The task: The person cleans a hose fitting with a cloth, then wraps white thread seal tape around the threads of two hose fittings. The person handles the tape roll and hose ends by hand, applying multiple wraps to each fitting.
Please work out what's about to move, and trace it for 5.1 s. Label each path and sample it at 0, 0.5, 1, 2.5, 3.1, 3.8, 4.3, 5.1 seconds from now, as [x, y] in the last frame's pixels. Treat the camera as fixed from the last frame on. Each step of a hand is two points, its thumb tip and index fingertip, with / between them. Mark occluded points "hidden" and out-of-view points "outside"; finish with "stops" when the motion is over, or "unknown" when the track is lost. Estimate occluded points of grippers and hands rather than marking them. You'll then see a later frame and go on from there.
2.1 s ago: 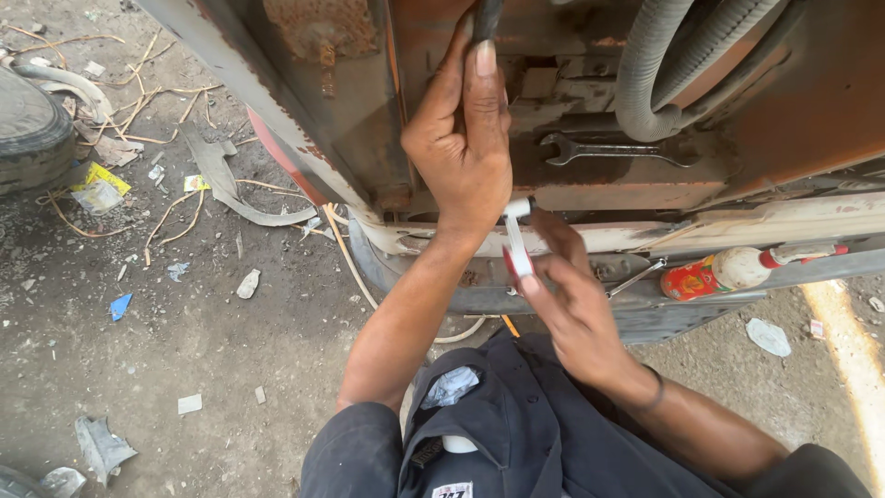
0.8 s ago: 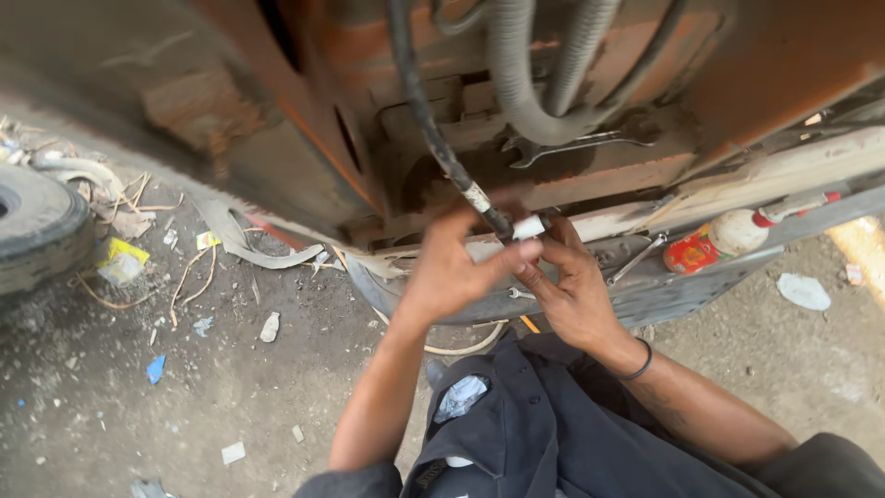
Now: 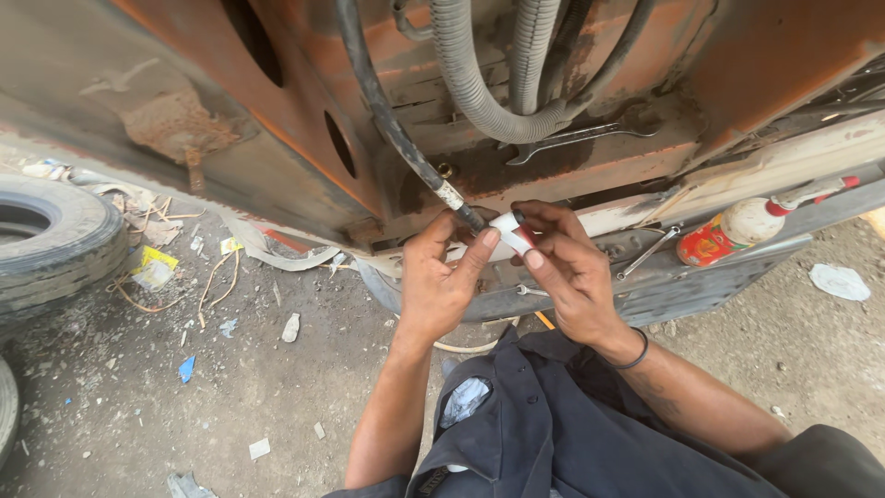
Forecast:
black hose with elbow fitting: [404, 145] [410, 140] [430, 163] [440, 154] stops
red roll of white thread seal tape: [521, 241] [518, 240] [516, 238] [478, 201] [479, 265] [478, 182] [481, 211] [473, 167]
left hand: [495, 234]/[490, 227] [499, 225]/[490, 223] [491, 243]/[481, 231] [471, 246]/[457, 232] [465, 233]/[447, 225] [464, 245]/[452, 239] [463, 240]/[447, 227] [458, 240]/[442, 231]
right hand: [527, 256]/[517, 258] [526, 255]/[512, 255] [527, 203]/[496, 214] [503, 242]/[486, 232] [490, 286]/[483, 279] [503, 170]/[459, 179] [488, 244]/[480, 235] [484, 144]/[446, 168]

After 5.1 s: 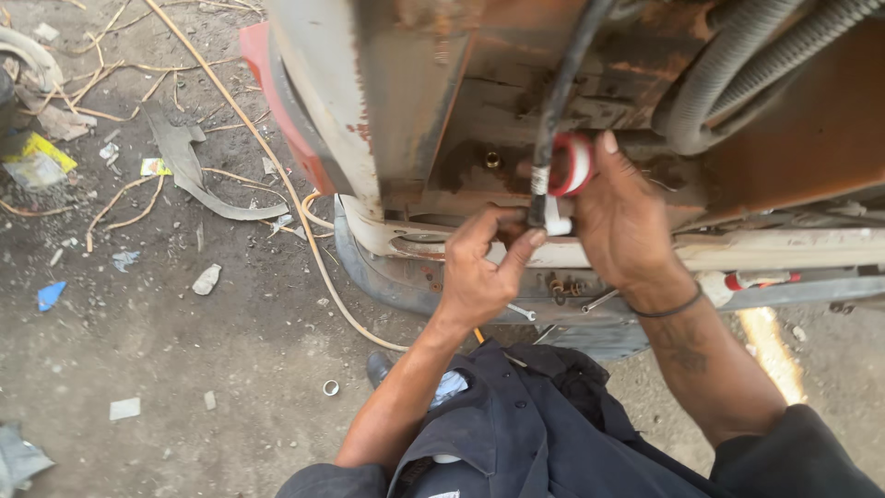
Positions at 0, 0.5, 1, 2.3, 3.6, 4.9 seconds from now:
black hose with elbow fitting: [546, 136] [548, 134] [535, 133] [512, 54] [492, 122] [478, 112]
red roll of white thread seal tape: [571, 163] [547, 206] [579, 223] [582, 295] [621, 163] [621, 163]
left hand: [537, 228]/[521, 215] [550, 227]/[539, 208] [585, 232]/[576, 212] [542, 166]/[562, 188] [541, 183]/[543, 200] [501, 183]/[483, 209]
right hand: [606, 144]/[548, 156] [546, 237]/[546, 232] [572, 243]/[573, 241] [584, 309]/[583, 300] [595, 222]/[607, 206] [476, 176]/[485, 158]

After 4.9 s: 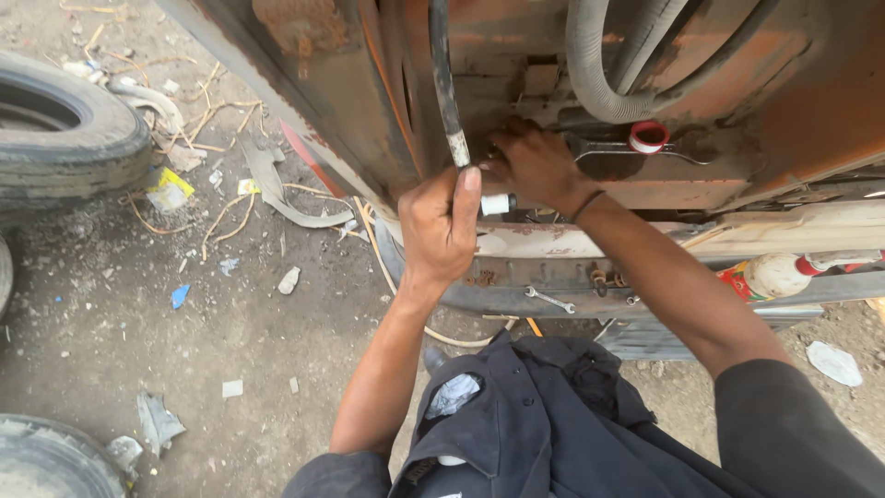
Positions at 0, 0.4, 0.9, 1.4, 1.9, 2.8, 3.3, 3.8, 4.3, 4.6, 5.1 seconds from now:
black hose with elbow fitting: [447, 104] [455, 108] [469, 125] [477, 122] [485, 117] [469, 102] [459, 97] [468, 106] [481, 117] [463, 107] [454, 119]
brass threaded fitting: hidden [542, 197] [544, 229] [554, 226] [553, 226] [539, 253] [532, 248] [546, 273] [538, 273] [533, 273] [531, 300]
left hand: [474, 171]/[467, 198] [481, 176]/[465, 209] [503, 194]/[495, 218] [502, 200]/[496, 215] [507, 200]/[498, 213] [457, 162]/[498, 206] [447, 159]/[490, 207] [453, 167]/[501, 225] [465, 179]/[510, 204] [449, 166]/[493, 211] [438, 168]/[489, 226]
right hand: [488, 165]/[497, 146] [545, 210]/[545, 176] [548, 239]/[548, 211] [542, 241]/[549, 203] [536, 244]/[555, 199] [523, 269]/[526, 226] [527, 249]/[541, 259] [524, 297]/[538, 235] [528, 236]/[569, 293] [509, 307]/[516, 236] [516, 330]/[529, 254]

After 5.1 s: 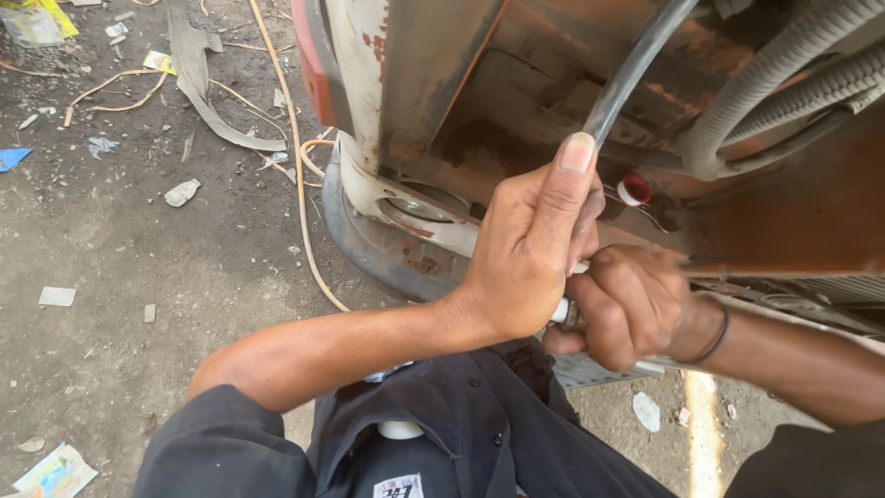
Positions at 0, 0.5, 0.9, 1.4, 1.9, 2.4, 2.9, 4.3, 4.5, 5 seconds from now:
black hose with elbow fitting: [608, 104] [615, 127] [611, 96] [612, 121] [608, 101] [619, 100] [618, 113] [631, 84] [634, 88] [616, 100]
brass threaded fitting: [573, 314] [575, 310] [576, 307] [578, 313] [582, 293] [595, 328] [584, 319] hidden hidden [592, 313]
left hand: [571, 148]/[578, 228] [583, 175]/[578, 226] [573, 153]/[582, 223] [581, 173]/[585, 236] [573, 156]/[579, 229] [577, 151]/[602, 216] [586, 165]/[588, 235] [587, 132]/[596, 234] [586, 136]/[587, 231] [586, 156]/[598, 226]
right hand: [548, 340]/[583, 267] [552, 273]/[541, 305] [544, 322]/[586, 268] [557, 326]/[572, 286] [572, 334]/[571, 272] [568, 334]/[621, 281] [564, 323]/[582, 272] [594, 322]/[627, 285] [574, 342]/[623, 279] [573, 334]/[586, 289]

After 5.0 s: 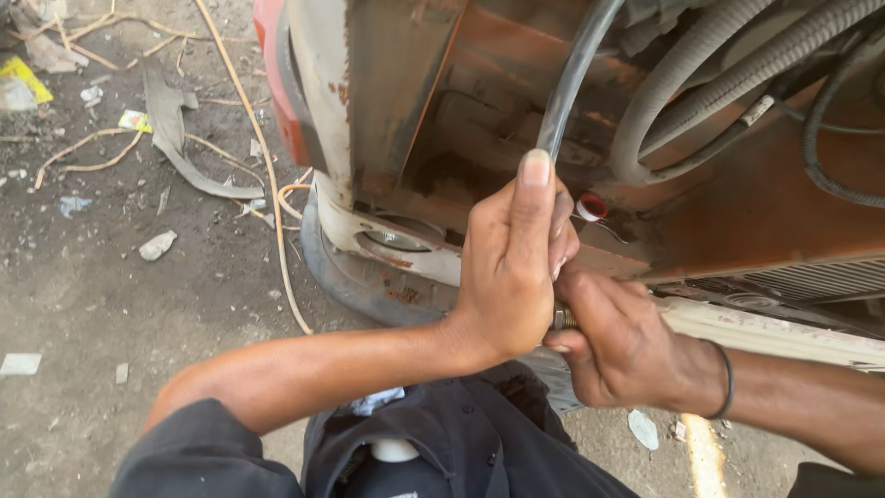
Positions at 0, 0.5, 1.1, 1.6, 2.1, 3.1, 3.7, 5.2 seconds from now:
black hose with elbow fitting: [556, 118] [580, 109] [569, 91] [553, 94] [565, 109] [543, 84] [550, 92] [517, 80]
brass threaded fitting: [561, 318] hidden hidden hidden [560, 327] [575, 266] [571, 262] [544, 217]
left hand: [533, 169]/[555, 234] [550, 178]/[557, 233] [531, 132]/[557, 216] [526, 139]/[537, 229] [539, 153]/[548, 234] [520, 131]/[542, 188] [530, 127]/[546, 186] [515, 122]/[526, 157]
right hand: [543, 338]/[555, 295] [540, 254]/[537, 296] [586, 278]/[585, 268] [561, 281]/[572, 266] [537, 351]/[562, 282] [579, 258]/[550, 252] [568, 293]/[586, 246] [543, 227]/[555, 223]

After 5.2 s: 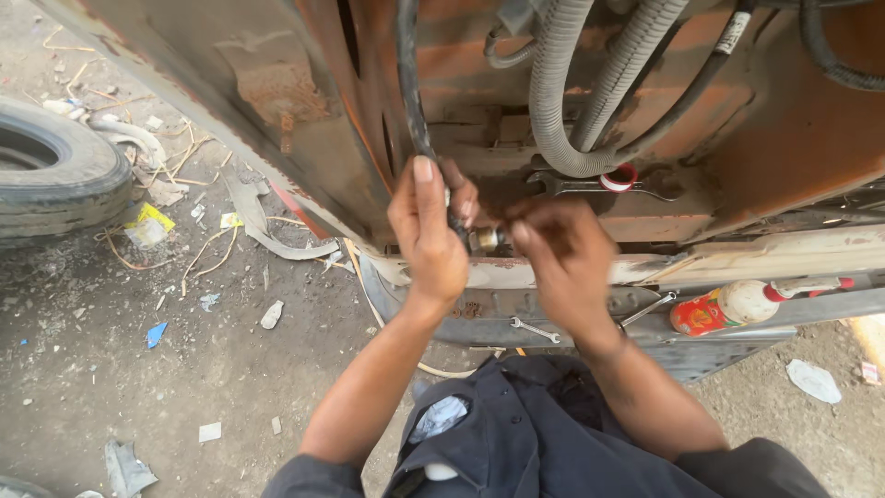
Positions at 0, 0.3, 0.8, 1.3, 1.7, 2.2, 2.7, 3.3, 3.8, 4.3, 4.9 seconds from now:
black hose with elbow fitting: [416, 122] [424, 117] [437, 104] [448, 119] [428, 106] [436, 124] stops
red roll of white thread seal tape: [618, 177] [618, 177] [618, 177] [618, 177] [601, 164] [569, 227] [564, 264] [524, 311] [506, 325] [488, 295] [492, 286]
brass threaded fitting: [485, 239] [514, 231] [538, 226] [530, 241] [516, 205] [499, 192] stops
left hand: [421, 166]/[454, 186] [438, 167]/[473, 185] [454, 165]/[494, 182] [454, 170]/[490, 191] [462, 153]/[475, 154] [543, 295]/[528, 267] [570, 294]/[566, 280] [523, 288]/[512, 277] [483, 282]/[473, 268] [474, 279]/[467, 265] [479, 275]/[469, 261]
right hand: [520, 231]/[532, 222] [529, 239]/[540, 222] [541, 258]/[547, 232] [575, 249]/[574, 236] [611, 183]/[616, 164] [593, 259]/[587, 251] [574, 303]/[575, 283] [536, 300]/[523, 274] [516, 294]/[496, 296] [497, 291]/[512, 304] [496, 295]/[496, 273]

